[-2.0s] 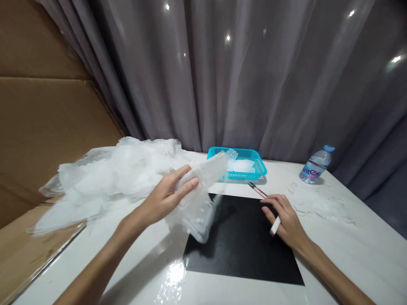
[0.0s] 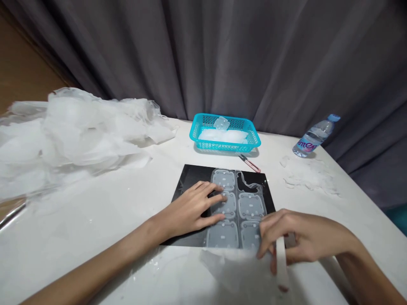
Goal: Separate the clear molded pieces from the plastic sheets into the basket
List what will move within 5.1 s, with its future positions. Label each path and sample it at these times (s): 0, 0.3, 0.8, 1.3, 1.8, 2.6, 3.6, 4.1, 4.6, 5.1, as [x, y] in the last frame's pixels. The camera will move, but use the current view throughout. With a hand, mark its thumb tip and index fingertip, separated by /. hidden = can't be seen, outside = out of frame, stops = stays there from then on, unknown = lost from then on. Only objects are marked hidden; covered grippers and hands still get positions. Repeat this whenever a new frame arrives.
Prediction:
white craft knife: [281, 261] [274, 201] [252, 198] [252, 198] [249, 202] [262, 183] [231, 201] [241, 188] [248, 192] [249, 189]
clear molded plastic piece: [223, 180] [223, 180] [223, 180] [223, 180] [223, 180] [232, 168] [209, 183] [211, 194] [210, 195] [217, 191]
left hand: [223, 216]/[227, 201] [224, 199]/[226, 185] [226, 200]/[227, 184] [226, 201]/[227, 185] [225, 202]/[228, 185] [225, 201]/[222, 168] [218, 178]/[211, 179] [219, 196]/[209, 193] [216, 193]/[215, 194] [215, 182]/[218, 187]
right hand: [260, 252]/[258, 260] [264, 188]/[242, 194] [232, 193]/[230, 193] [231, 195]/[229, 196] [231, 196]/[228, 198] [249, 163]/[242, 165] [219, 190]/[227, 188] [233, 180]/[231, 182] [225, 186]/[227, 179] [228, 185]/[229, 187]

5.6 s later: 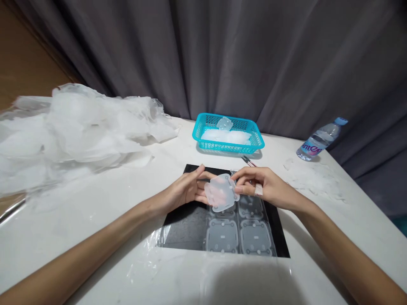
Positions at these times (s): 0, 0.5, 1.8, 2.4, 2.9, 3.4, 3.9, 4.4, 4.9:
white craft knife: [259, 189] [262, 194] [288, 189] [280, 210] [277, 211] [280, 223] [275, 224] [291, 208] [271, 222]
clear molded plastic piece: [251, 207] [251, 207] [251, 207] [251, 207] [251, 207] [251, 207] [254, 190] [253, 189] [240, 197]
left hand: [207, 167]/[223, 184] [218, 188]/[225, 188] [214, 210]/[224, 182] [238, 210]/[243, 191] [242, 215]/[244, 192] [242, 214]/[244, 195] [242, 214]/[241, 182] [242, 204]/[241, 174] [239, 193]/[238, 186]
right hand: [234, 191]/[231, 185] [235, 192]/[234, 190] [268, 179]/[257, 185] [253, 207]/[252, 208] [253, 207]/[250, 208] [257, 210]/[251, 211] [249, 205]/[241, 201] [258, 196]/[248, 190] [249, 203]/[246, 196]

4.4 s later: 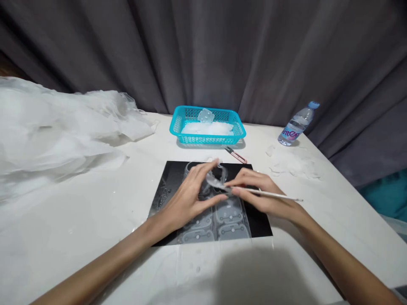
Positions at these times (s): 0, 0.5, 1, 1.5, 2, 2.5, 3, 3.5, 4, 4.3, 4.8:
white craft knife: [267, 194] [250, 209] [252, 211] [253, 213] [254, 214] [256, 210] [252, 204] [251, 203] [251, 206] [252, 210] [248, 204]
clear molded plastic piece: [216, 180] [209, 190] [209, 191] [210, 194] [211, 194] [208, 195] [211, 196] [212, 189] [210, 190] [210, 189] [207, 203]
left hand: [223, 196]/[221, 167] [219, 186]/[219, 179] [220, 190]/[218, 182] [222, 193]/[216, 189] [222, 193]/[216, 185] [214, 180]/[210, 190] [219, 194]/[206, 187] [216, 185]/[211, 179] [221, 195]/[210, 180] [221, 194]/[209, 182] [217, 212]/[213, 200]
right hand: [236, 186]/[227, 182] [230, 194]/[227, 188] [232, 193]/[230, 196] [233, 194]/[231, 198] [234, 195]/[233, 201] [237, 189]/[236, 190] [233, 186]/[230, 190] [223, 196]/[224, 193] [226, 193]/[227, 194] [226, 195]/[228, 198] [235, 189]/[232, 190]

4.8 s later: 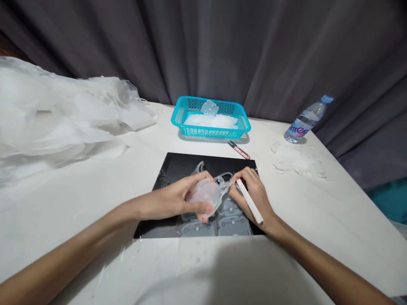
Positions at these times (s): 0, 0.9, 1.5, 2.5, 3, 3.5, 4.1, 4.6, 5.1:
white craft knife: [249, 201] [247, 213] [244, 205] [229, 212] stops
pink thread snips: [240, 150] [240, 150] [240, 150] [231, 172] [221, 184] [222, 187] stops
clear molded plastic piece: [206, 197] [204, 196] [201, 200] [202, 198] [204, 203] [208, 209] stops
left hand: [216, 207]/[213, 194] [214, 182]/[204, 191] [211, 194]/[204, 188] [208, 189]/[210, 194] [207, 193]/[207, 200] [211, 194]/[207, 206] stops
right hand: [236, 185]/[234, 186] [227, 195]/[223, 199] [242, 186]/[224, 174] [235, 180]/[226, 173] [231, 192]/[215, 181] [230, 192]/[215, 185] [231, 193]/[215, 185] [230, 193]/[214, 183] [229, 193]/[214, 187]

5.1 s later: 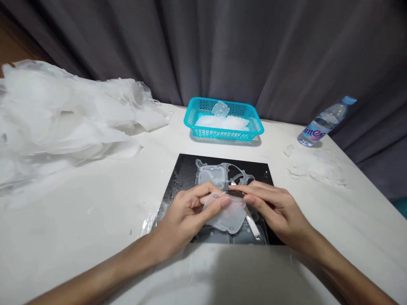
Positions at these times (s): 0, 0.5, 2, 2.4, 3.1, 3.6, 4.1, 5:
white craft knife: [249, 219] [249, 219] [249, 219] [249, 219] [249, 219] [249, 219] [249, 219] [265, 225]
pink thread snips: [237, 192] [242, 187] [238, 191] [238, 191] [249, 175] [258, 164] [260, 162] [266, 170]
clear molded plastic piece: [225, 213] [225, 210] [226, 210] [225, 210] [223, 208] [220, 193] [222, 191] hidden
left hand: [227, 200]/[220, 212] [229, 198]/[223, 211] [228, 199]/[220, 211] [228, 198]/[220, 211] [228, 195]/[227, 206] [218, 177]/[227, 186] [203, 163]/[226, 170] [218, 164]/[221, 147]
right hand: [247, 198]/[230, 190] [250, 193]/[234, 184] [247, 196]/[231, 188] [248, 196]/[232, 192] [255, 178]/[242, 171] [260, 165]/[257, 159] [264, 164]/[260, 157] [241, 196]/[226, 180]

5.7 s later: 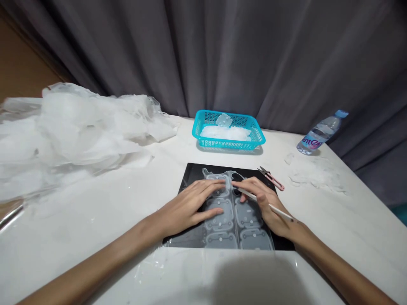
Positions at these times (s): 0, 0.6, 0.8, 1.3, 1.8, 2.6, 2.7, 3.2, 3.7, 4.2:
white craft knife: [267, 205] [267, 183] [258, 188] [250, 184] [263, 197] [248, 203] [248, 203] [247, 205] [251, 209] [248, 212]
left hand: [220, 212]/[229, 187] [221, 211]/[217, 196] [220, 210]/[220, 200] [220, 210]/[223, 190] [221, 211]/[223, 182] [220, 213]/[223, 188] stops
right hand: [257, 194]/[233, 192] [244, 168]/[237, 171] [234, 187]/[235, 186] [236, 179]/[234, 168] [230, 192]/[221, 194] [223, 203]/[223, 206] [222, 203]/[223, 206] [221, 203]/[224, 207] [227, 204]/[229, 209] [225, 205]/[225, 207]

